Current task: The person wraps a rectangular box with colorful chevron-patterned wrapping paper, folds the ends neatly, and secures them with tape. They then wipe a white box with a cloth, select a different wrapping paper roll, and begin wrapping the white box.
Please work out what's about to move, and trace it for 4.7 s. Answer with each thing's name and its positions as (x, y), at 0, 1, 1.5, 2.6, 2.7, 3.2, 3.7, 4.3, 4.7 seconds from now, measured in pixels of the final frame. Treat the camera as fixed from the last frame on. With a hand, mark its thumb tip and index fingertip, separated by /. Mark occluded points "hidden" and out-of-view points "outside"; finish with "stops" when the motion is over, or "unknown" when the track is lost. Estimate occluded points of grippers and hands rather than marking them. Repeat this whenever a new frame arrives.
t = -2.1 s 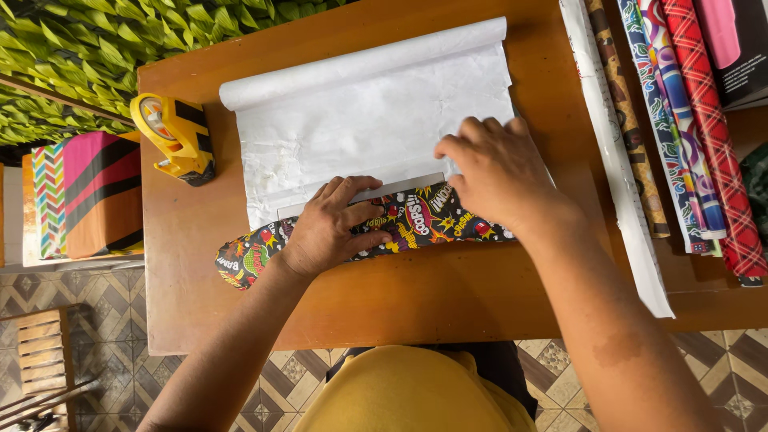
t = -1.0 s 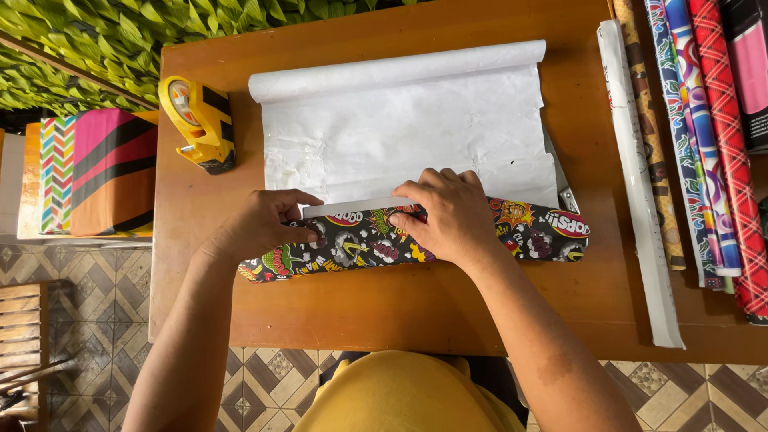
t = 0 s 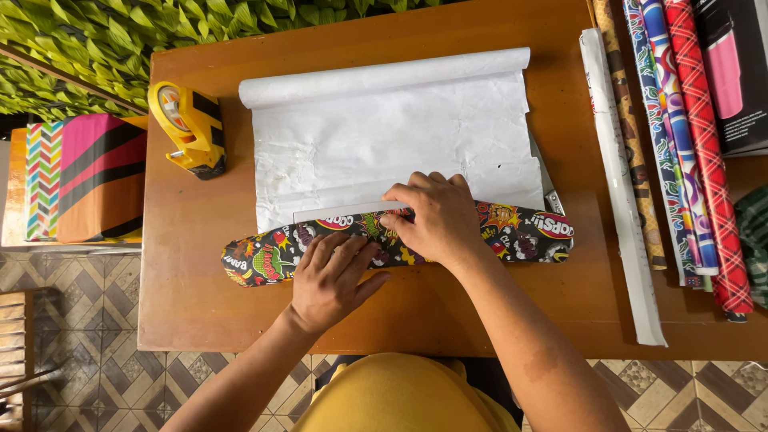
yellow tape dispenser: (190, 130) (190, 130) (188, 132) (393, 118) (393, 118) (393, 118) (393, 118) (390, 120) (479, 112)
left hand: (387, 269)/(374, 244) (320, 215)/(295, 193) (204, 171)/(184, 153) (384, 179)/(375, 155) (388, 223)/(385, 197) (396, 265)/(391, 241) stops
right hand: (381, 219)/(389, 201) (379, 226)/(388, 209) (381, 222)/(391, 204) (384, 217)/(394, 199) (383, 215)/(393, 199) (379, 219)/(388, 200) (429, 140)/(428, 126) (405, 165)/(406, 143) (495, 156)/(490, 134)

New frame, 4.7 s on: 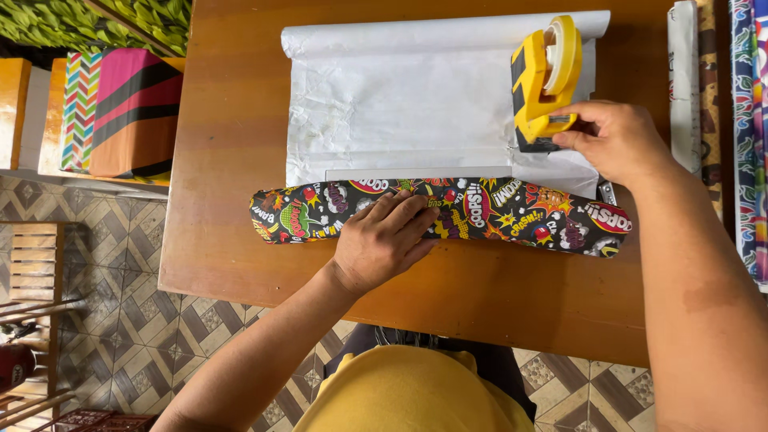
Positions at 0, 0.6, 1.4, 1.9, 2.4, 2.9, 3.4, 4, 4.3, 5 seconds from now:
kitchen knife with metal handle: (605, 190) (606, 165) (647, 174) stops
strip of clear tape: hidden hidden hidden hidden hidden (563, 149) (453, 197) (446, 188) (443, 185) (461, 173)
left hand: (434, 240)/(433, 212) (437, 241)/(435, 213) (434, 241)/(433, 213) (433, 241)/(434, 213) (433, 241)/(434, 213) (436, 239)/(434, 210) (438, 221)/(432, 212) (434, 208)/(435, 195) (444, 206)/(439, 183) (443, 205)/(443, 208)
right hand: (551, 138)/(550, 113) (611, 200)/(622, 170) (563, 104)/(566, 119) (576, 102)/(577, 113) (563, 142)/(561, 149) (567, 158)/(577, 167) (460, 209)/(455, 205) (455, 198)/(448, 192) (453, 200)/(441, 194) (480, 177)/(472, 161)

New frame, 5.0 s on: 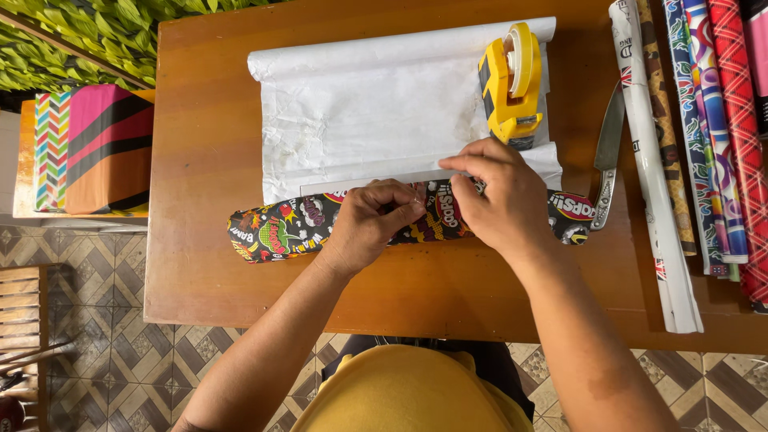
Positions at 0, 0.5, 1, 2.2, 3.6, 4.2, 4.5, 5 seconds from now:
strip of clear tape: (432, 174) (425, 188) (455, 208) (462, 184) (463, 166) hidden hidden hidden
left hand: (419, 207)/(420, 209) (422, 207)/(425, 199) (436, 232)/(439, 209) (433, 233)/(446, 197) (433, 232)/(446, 198) (432, 233)/(446, 201) (432, 234)/(446, 200) (409, 224)/(433, 187)
right hand: (450, 176)/(442, 161) (428, 184)/(438, 178) (462, 210)/(468, 209) (466, 182)/(475, 173) (463, 153)/(467, 156) (467, 171)/(476, 165) (462, 171)/(473, 162) (563, 123)/(563, 121)

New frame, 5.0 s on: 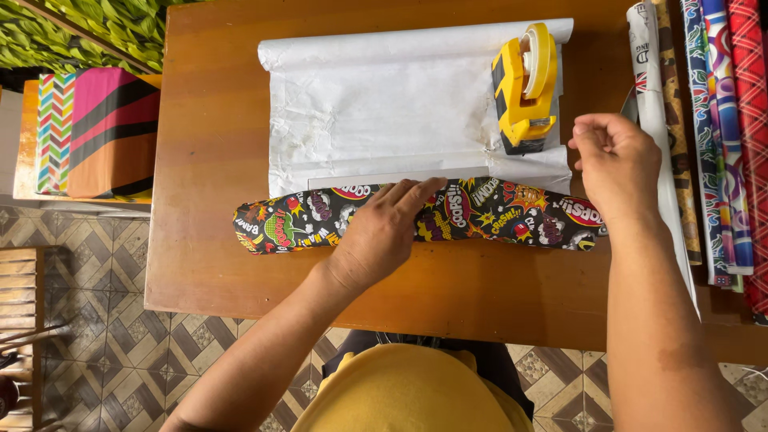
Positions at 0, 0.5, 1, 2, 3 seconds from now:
left hand: (415, 220)/(442, 183) (384, 219)/(401, 201) (387, 226)/(384, 206) (385, 224)/(400, 196) (384, 221)/(402, 192)
right hand: (576, 124)/(575, 123) (551, 105)/(549, 114) (549, 101)/(541, 118) (558, 117)/(553, 124) (533, 156)/(536, 160)

